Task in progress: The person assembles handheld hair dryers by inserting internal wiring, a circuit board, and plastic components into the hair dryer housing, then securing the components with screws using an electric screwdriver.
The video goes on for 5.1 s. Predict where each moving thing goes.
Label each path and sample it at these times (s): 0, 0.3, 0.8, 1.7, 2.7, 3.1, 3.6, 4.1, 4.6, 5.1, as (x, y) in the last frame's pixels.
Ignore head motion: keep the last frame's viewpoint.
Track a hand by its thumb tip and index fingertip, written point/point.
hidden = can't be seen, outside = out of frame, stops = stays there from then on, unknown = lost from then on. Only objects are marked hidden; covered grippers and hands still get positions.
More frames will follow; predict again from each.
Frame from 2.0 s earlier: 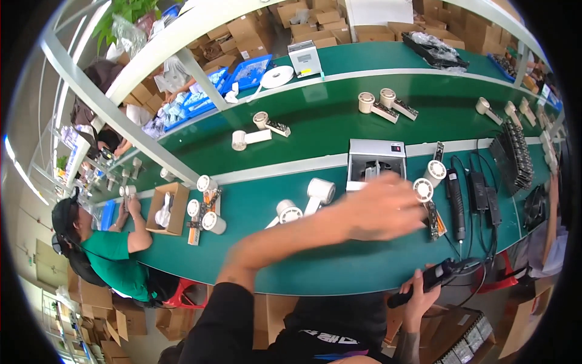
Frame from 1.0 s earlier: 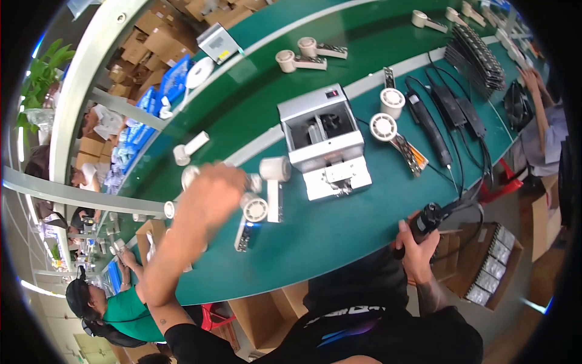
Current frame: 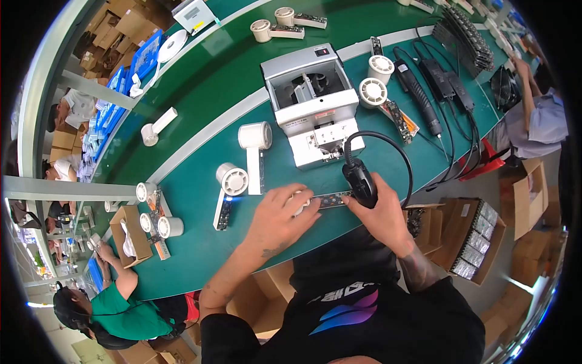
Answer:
black electric screwdriver: (359, 182) (454, 155) (349, 88) (388, 123) (366, 108) (386, 134) (396, 180) (325, 68) (327, 124) (326, 132)
left hand: (314, 217)/(316, 203) (314, 208)/(313, 201) (312, 207)/(309, 199) (311, 205)/(308, 198) (309, 206)/(304, 199) (309, 206)/(305, 199) (310, 206)/(306, 199) (316, 205)/(317, 193) stops
right hand: (350, 194)/(362, 182) (500, 157)/(447, 106) (326, 125)/(320, 83) (376, 140)/(360, 108) (344, 123)/(330, 98) (379, 146)/(358, 117) (368, 214)/(365, 153) (284, 108)/(292, 67) (305, 153)/(293, 122) (289, 175)/(290, 135)

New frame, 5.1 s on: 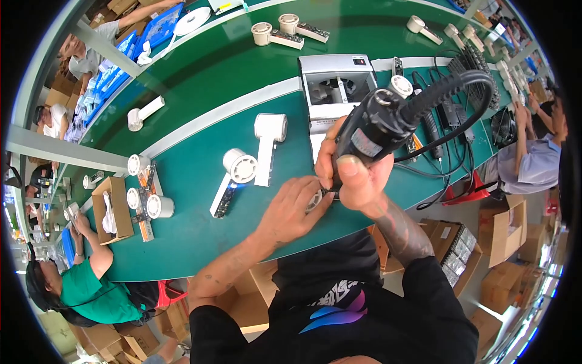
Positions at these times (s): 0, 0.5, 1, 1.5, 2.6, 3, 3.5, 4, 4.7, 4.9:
black electric screwdriver: (371, 135) (404, 91) (383, 143) (380, 154) (403, 176) (403, 188) (395, 187) (461, 117) (415, 127) (402, 128)
white hair dryer with exposed circuit board: (326, 197) (330, 196) (326, 196) (323, 197) (219, 116) (174, 99) stops
white hair dryer with exposed circuit board: (276, 37) (276, 37) (276, 37) (276, 37) (276, 37) (276, 37) (280, 20) (298, 168) (318, 191) (320, 190)
left hand: (323, 204)/(329, 192) (313, 211)/(310, 172) (313, 210)/(312, 175) (313, 209)/(314, 174) (207, 136)/(193, 102) (225, 73)/(217, 47) (253, 54)/(257, 46) (277, 181)/(279, 161) (307, 206)/(311, 188) (308, 206)/(312, 189)
right hand: (337, 167)/(328, 131) (396, 108)/(371, 76) (371, 166)/(342, 126) (367, 178)/(342, 133) (423, 151)/(395, 153) (417, 175)/(396, 175) (411, 167)/(392, 163) (475, 141)/(430, 77) (419, 141)/(392, 101) (401, 139)/(380, 107)

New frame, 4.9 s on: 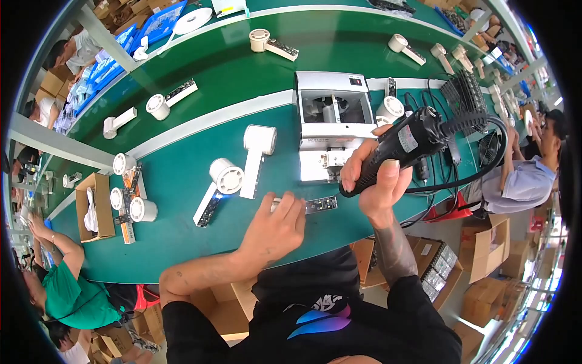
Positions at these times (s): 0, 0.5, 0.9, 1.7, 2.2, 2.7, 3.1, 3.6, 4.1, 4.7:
black electric screwdriver: (393, 152) (391, 156) (396, 125) (400, 169) (400, 192) (404, 196) (410, 200) (390, 111) (351, 149) (342, 146)
left hand: (292, 221)/(297, 203) (292, 220)/(297, 204) (292, 220)/(297, 202) (293, 219)/(297, 203) (293, 219)/(294, 207) (293, 221)/(298, 204) (293, 220)/(299, 202) (304, 229)/(308, 199) (285, 230)/(281, 197) (287, 229)/(279, 197)
right hand: (392, 165)/(373, 129) (402, 178)/(369, 137) (386, 150)/(363, 107) (406, 191)/(381, 144) (396, 214)/(379, 157) (400, 218)/(393, 151) (409, 222)/(394, 164) (373, 136)/(362, 98) (335, 180)/(320, 128) (320, 181)/(307, 138)

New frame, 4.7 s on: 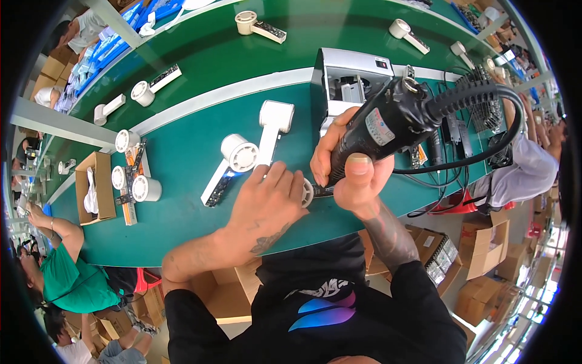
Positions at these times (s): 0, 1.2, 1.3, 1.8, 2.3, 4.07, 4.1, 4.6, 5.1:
black electric screwdriver: (377, 129) (410, 161) (396, 156) (377, 181) (443, 208) (471, 185) (473, 177) (439, 143) (418, 142)
white hair dryer with exposed circuit board: (319, 191) (321, 192) (319, 193) (314, 194) (286, 187) (200, 63) stops
white hair dryer with exposed circuit board: (258, 27) (258, 27) (258, 27) (258, 27) (258, 27) (323, 180) (319, 192) (314, 190) (314, 186)
left hand: (302, 213)/(296, 179) (301, 211)/(299, 175) (302, 211)/(300, 175) (301, 210)/(298, 176) (253, 198)/(252, 158) (269, 180)/(271, 168) (277, 195)/(280, 186) (319, 196)/(321, 192) (319, 199)/(320, 193)
right hand: (360, 163)/(336, 117) (410, 196)/(372, 121) (392, 193)/(357, 123) (352, 220)/(333, 156) (469, 220)/(443, 181) (489, 211)/(459, 152) (492, 204)/(460, 132) (437, 168)/(407, 109) (417, 163)/(392, 116)

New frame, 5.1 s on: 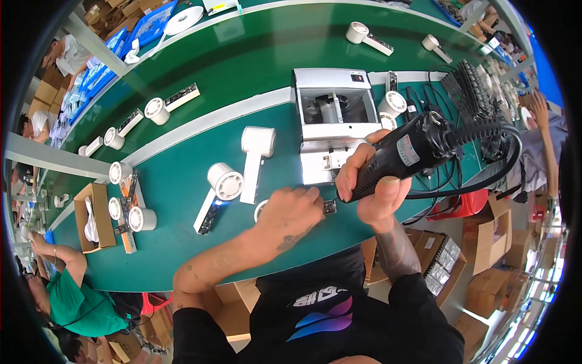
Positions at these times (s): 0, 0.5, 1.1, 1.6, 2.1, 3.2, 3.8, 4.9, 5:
black electric screwdriver: (396, 157) (421, 168) (401, 185) (400, 119) (392, 165) (390, 145) (351, 160) (358, 159) (360, 157)
white hair dryer with exposed circuit board: (296, 209) (296, 211) (296, 210) (297, 210) (297, 211) (310, 212) stops
left hand: (307, 218)/(307, 213) (317, 221)/(311, 210) (309, 220)/(307, 216) (302, 216)/(302, 213) (297, 221)/(296, 221) (280, 240)/(276, 201) (285, 234)/(280, 204) (284, 237)/(284, 199) (285, 236)/(284, 200)
right hand: (393, 183)/(369, 131) (447, 193)/(404, 125) (386, 219)/(370, 153) (406, 166)/(374, 96) (395, 192)/(368, 141) (384, 175)/(356, 118) (332, 206)/(314, 137) (343, 203)/(317, 137) (346, 202)/(319, 136)

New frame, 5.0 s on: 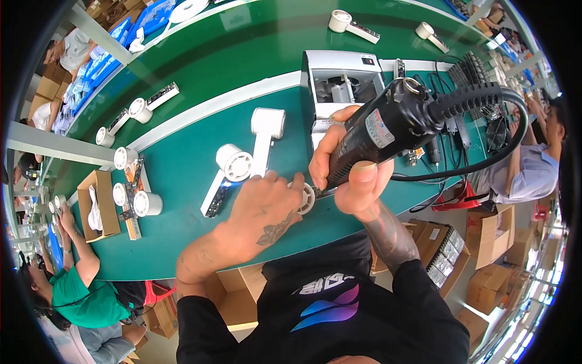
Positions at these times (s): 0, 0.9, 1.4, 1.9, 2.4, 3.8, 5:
black electric screwdriver: (377, 130) (372, 130) (468, 124) (416, 152) (372, 168) (399, 190) (356, 196)
white hair dryer with exposed circuit board: (320, 194) (320, 194) (320, 194) (322, 195) (318, 196) (216, 71) (216, 71)
white hair dryer with exposed circuit board: (145, 197) (145, 197) (145, 197) (145, 197) (145, 197) (151, 193) (322, 202)
left hand: (295, 219)/(295, 181) (294, 217)/(295, 181) (288, 212)/(292, 179) (292, 210)/(293, 188) (289, 208)/(294, 193) (159, 180)/(135, 172) (321, 213)/(332, 186)
right hand: (368, 170)/(335, 113) (359, 170)/(328, 122) (498, 155)/(441, 73) (414, 183)/(379, 109) (360, 210)/(334, 135) (429, 182)/(407, 161) (358, 208)/(361, 181)

